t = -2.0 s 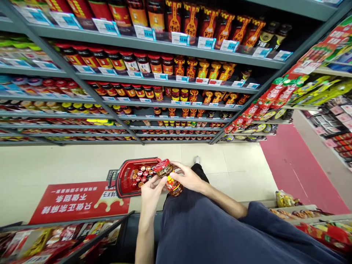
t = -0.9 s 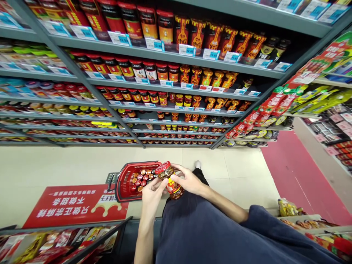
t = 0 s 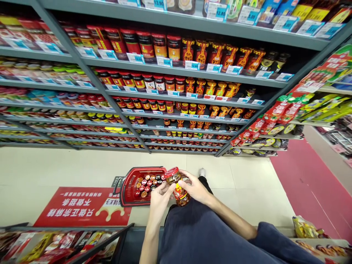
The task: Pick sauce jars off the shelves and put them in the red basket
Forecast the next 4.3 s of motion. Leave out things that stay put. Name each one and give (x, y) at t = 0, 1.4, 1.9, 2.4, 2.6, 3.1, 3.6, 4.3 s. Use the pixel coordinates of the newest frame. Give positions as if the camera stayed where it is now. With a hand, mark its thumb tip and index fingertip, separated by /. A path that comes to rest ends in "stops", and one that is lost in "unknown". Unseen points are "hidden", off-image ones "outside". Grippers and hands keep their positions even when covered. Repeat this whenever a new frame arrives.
red-lidded chili sauce jar with red and yellow label: (178, 187) (175, 178) (174, 170) (167, 181) (175, 176) (188, 177) (211, 175) (204, 171)
left hand: (176, 183)/(175, 180) (161, 175)/(168, 176) (171, 176)/(174, 167) (161, 174)/(172, 169) (168, 175)/(171, 165) (181, 180)/(181, 169) (199, 179)/(199, 171) (203, 168)/(199, 159)
right hand: (178, 182)/(176, 170) (180, 177)/(175, 169) (175, 182)/(180, 162) (179, 175)/(174, 165) (176, 179)/(176, 162) (184, 181)/(185, 168) (208, 175)/(207, 167) (202, 172)/(199, 164)

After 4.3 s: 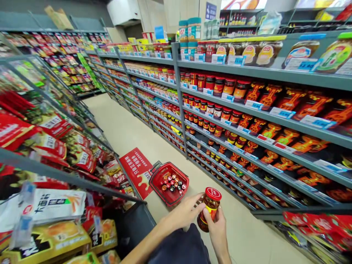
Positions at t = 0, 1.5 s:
red-lidded chili sauce jar with red and yellow label: (208, 210) (170, 162)
left hand: (205, 203)/(210, 193) (168, 157)/(176, 155)
right hand: (205, 208)/(209, 199) (169, 163)/(176, 165)

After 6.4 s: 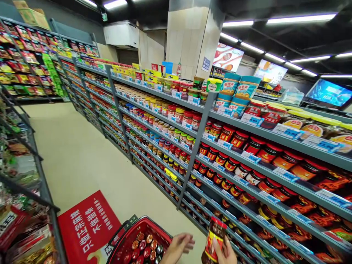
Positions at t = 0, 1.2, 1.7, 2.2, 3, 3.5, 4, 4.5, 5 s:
red-lidded chili sauce jar with red and yellow label: (213, 242) (207, 262) (195, 227) (193, 230) (200, 257) (202, 263) outside outside outside
left hand: (193, 229)/(194, 235) (203, 254)/(204, 246) (193, 223)/(198, 220) (190, 226)/(194, 226) unknown
right hand: (214, 237)/(218, 229) (213, 255)/(208, 247) (198, 227)/(201, 223) (195, 227)/(197, 220) (203, 260)/(206, 250) outside/(207, 256) outside outside outside

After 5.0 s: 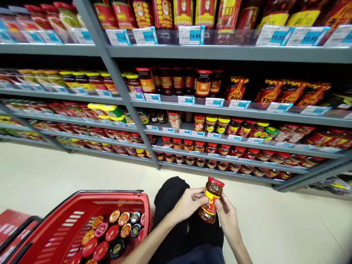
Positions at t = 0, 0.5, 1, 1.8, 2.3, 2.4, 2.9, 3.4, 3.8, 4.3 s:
red-lidded chili sauce jar with red and yellow label: (211, 200) (207, 194) (208, 188) (201, 188) (205, 191) (205, 191) (203, 194) (209, 199) (214, 202) (259, 226)
left hand: (210, 200)/(213, 188) (202, 193)/(207, 182) (198, 186)/(202, 174) (196, 185)/(201, 176) (201, 190)/(205, 180) (199, 189)/(204, 179) (201, 192)/(204, 182) (207, 197)/(205, 188) (211, 198)/(209, 191) (216, 193)/(215, 185)
right hand: (215, 199)/(215, 187) (212, 192)/(213, 184) (215, 186)/(217, 182) (205, 185)/(204, 176) (210, 189)/(210, 184) (211, 188)/(212, 184) (208, 191)/(208, 184) (214, 196)/(210, 185) (218, 205)/(216, 189) (267, 232)/(259, 215)

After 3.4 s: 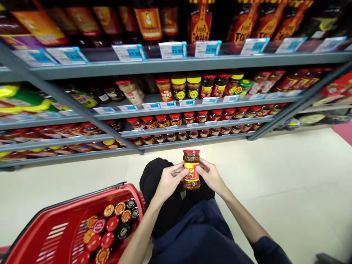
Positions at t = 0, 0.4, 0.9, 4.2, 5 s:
red-lidded chili sauce jar with red and yellow label: (191, 170) (197, 171) (238, 177) (228, 183) (213, 154)
left hand: (188, 169)/(187, 160) (193, 168)/(191, 161) (198, 162)/(196, 154) (170, 161)/(169, 161) (175, 164)/(179, 159)
right hand: (195, 166)/(190, 156) (200, 173)/(197, 158) (245, 180)/(237, 168) (237, 179)/(227, 171) (223, 156)/(219, 139)

